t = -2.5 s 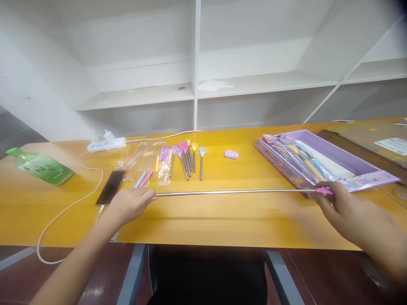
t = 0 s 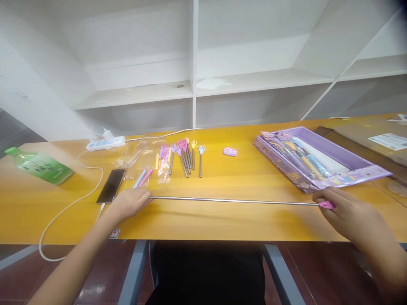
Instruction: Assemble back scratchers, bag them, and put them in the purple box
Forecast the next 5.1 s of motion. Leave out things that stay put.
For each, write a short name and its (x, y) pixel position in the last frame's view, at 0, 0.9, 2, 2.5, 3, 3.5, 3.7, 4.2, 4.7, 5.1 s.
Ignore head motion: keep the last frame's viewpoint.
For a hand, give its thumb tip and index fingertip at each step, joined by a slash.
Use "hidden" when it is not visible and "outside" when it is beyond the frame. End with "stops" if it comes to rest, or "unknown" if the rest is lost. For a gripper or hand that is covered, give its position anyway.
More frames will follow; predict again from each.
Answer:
pink telescopic back scratcher: (229, 201) (220, 193) (198, 175) (205, 181) (210, 181) (215, 180) (213, 184) (209, 188) (209, 189) (213, 186)
clear plastic bag: (165, 166) (165, 166) (165, 166) (165, 166) (166, 160) (176, 169) (177, 170) (184, 169) (188, 173) (190, 173)
left hand: (150, 197)/(146, 198) (178, 197)/(177, 196) (194, 180)/(196, 179) (201, 188)/(203, 183) (170, 168)/(162, 163) (171, 166)/(168, 157) (179, 171)/(170, 158) (184, 170)/(187, 165) (186, 172)/(183, 172) (192, 177)/(186, 176)
right hand: (321, 201)/(320, 202) (276, 190)/(267, 187) (217, 167)/(213, 169) (206, 174)/(205, 179) unknown

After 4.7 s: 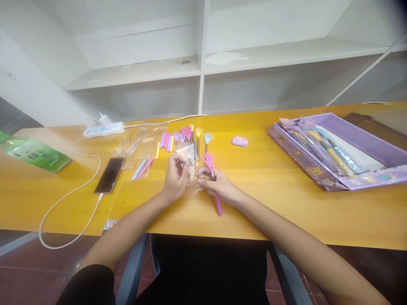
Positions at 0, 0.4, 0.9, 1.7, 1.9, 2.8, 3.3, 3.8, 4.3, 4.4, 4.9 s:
pink telescopic back scratcher: (214, 184) (219, 180) (225, 176) (222, 179) (223, 179) (227, 177) (227, 177) (227, 176) stops
clear plastic bag: (191, 165) (193, 165) (203, 160) (193, 171) (191, 169) (184, 166) (185, 165) (188, 166) (187, 167) stops
left hand: (189, 163)/(184, 163) (195, 169)/(189, 167) (199, 179)/(197, 171) (203, 185)/(199, 164) (200, 178)/(195, 162) (197, 171)/(188, 158) (197, 172)/(188, 158) (197, 173)/(189, 158) (198, 174)/(189, 159) stops
right hand: (197, 181)/(199, 177) (201, 174)/(204, 174) (213, 164)/(218, 168) (205, 175)/(208, 175) (211, 167)/(211, 166) (218, 166)/(226, 166) (219, 170)/(228, 169) stops

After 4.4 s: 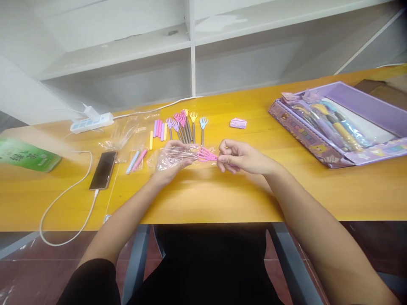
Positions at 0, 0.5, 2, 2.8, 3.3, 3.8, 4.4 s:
pink telescopic back scratcher: (225, 161) (224, 160) (224, 164) (220, 164) (203, 153) (199, 151) (194, 154)
clear plastic bag: (177, 157) (178, 159) (179, 158) (183, 161) (167, 147) (163, 148) (159, 150)
left hand: (193, 162)/(182, 148) (194, 162)/(182, 149) (187, 151)/(195, 150) (193, 157)/(201, 153) (184, 148)/(175, 139) (188, 153)/(178, 140) (188, 155)/(183, 151)
right hand: (217, 157)/(227, 155) (217, 155)/(226, 154) (216, 162)/(225, 160) (212, 164)/(222, 160) (214, 157)/(219, 158) (214, 151)/(219, 153) (208, 156)/(214, 158)

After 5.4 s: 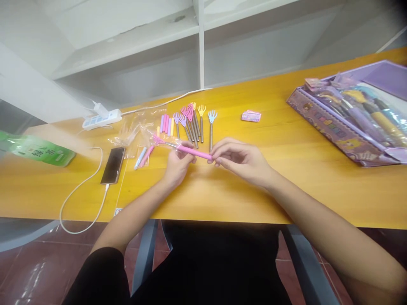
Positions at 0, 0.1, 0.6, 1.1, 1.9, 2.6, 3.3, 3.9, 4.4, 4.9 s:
pink telescopic back scratcher: (182, 148) (181, 149) (190, 154) (190, 153) (182, 143) (191, 147) (188, 144) (195, 139) (205, 143) (205, 144)
clear plastic bag: (167, 141) (168, 141) (187, 152) (186, 151) (183, 146) (187, 141) (184, 135) (191, 128) (201, 133) (202, 137)
left hand: (198, 152)/(192, 148) (204, 156)/(197, 152) (222, 178)/(216, 174) (223, 178)/(217, 172) (191, 143)/(191, 143) (205, 155)/(203, 154) (209, 163)/(203, 153) (207, 163)/(207, 148) (211, 170)/(210, 157) (210, 170)/(211, 155)
right hand: (217, 161)/(214, 162) (213, 164)/(211, 164) (207, 171)/(211, 159) (208, 166)/(204, 159) (212, 167)/(210, 165) (208, 164)/(213, 163) (219, 142)/(222, 142) (209, 156)/(217, 167) (206, 164)/(210, 172) (208, 164)/(215, 172)

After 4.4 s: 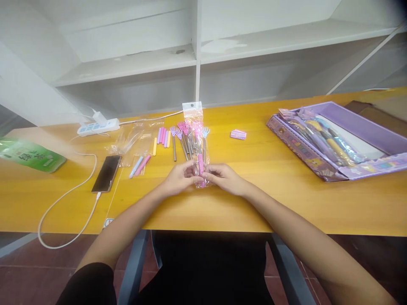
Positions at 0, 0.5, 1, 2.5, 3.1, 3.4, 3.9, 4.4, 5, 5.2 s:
pink telescopic back scratcher: (200, 156) (200, 157) (211, 186) (210, 200) (211, 203) (211, 205) (211, 203) (208, 207) (208, 212) (208, 214)
clear plastic bag: (198, 147) (198, 150) (210, 179) (209, 195) (209, 197) (209, 200) (210, 198) (207, 202) (208, 208) (207, 209)
left hand: (205, 181)/(205, 169) (204, 180)/(206, 167) (203, 173)/(202, 170) (192, 162)/(195, 154) (190, 158)/(191, 160) (184, 154)/(182, 153) (189, 157)/(194, 156) (196, 163)/(197, 153) (200, 169)/(202, 154) (200, 170)/(202, 155)
right hand: (202, 175)/(204, 182) (203, 175)/(208, 183) (206, 167)/(209, 174) (200, 183)/(204, 188) (199, 187)/(206, 192) (198, 192)/(206, 197) (198, 188)/(204, 194) (223, 144)/(222, 152) (239, 137)/(242, 132) (239, 138)/(244, 133)

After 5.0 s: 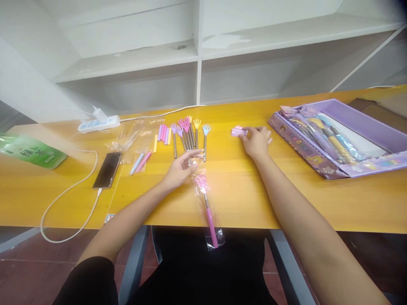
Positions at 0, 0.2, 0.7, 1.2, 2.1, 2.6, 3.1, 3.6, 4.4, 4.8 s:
pink telescopic back scratcher: (208, 208) (208, 210) (208, 211) (206, 213) (205, 214) (204, 215) (206, 216) (206, 219) (206, 216) (206, 215)
clear plastic bag: (207, 204) (207, 205) (207, 206) (207, 208) (204, 206) (205, 208) (205, 210) (206, 214) (206, 209) (205, 207)
small pink label card: hidden hidden hidden (245, 130) (252, 118) (204, 152) (205, 157) (204, 163) (203, 166) (201, 167)
left hand: (200, 165)/(202, 151) (200, 166)/(203, 152) (201, 167)/(203, 153) (202, 168)/(205, 155) (201, 168)/(204, 154) (180, 148)/(204, 153) (180, 149)/(205, 155) (184, 151)/(208, 158) (181, 151)/(205, 155) (179, 150)/(204, 151)
right hand: (240, 134)/(242, 130) (240, 136)/(245, 131) (243, 130)/(249, 131) (246, 131)/(249, 130) (259, 120)/(254, 120) (213, 152)/(211, 158) (214, 156)/(212, 162) (216, 161)/(213, 164) (207, 164)/(203, 160) (209, 165)/(201, 161)

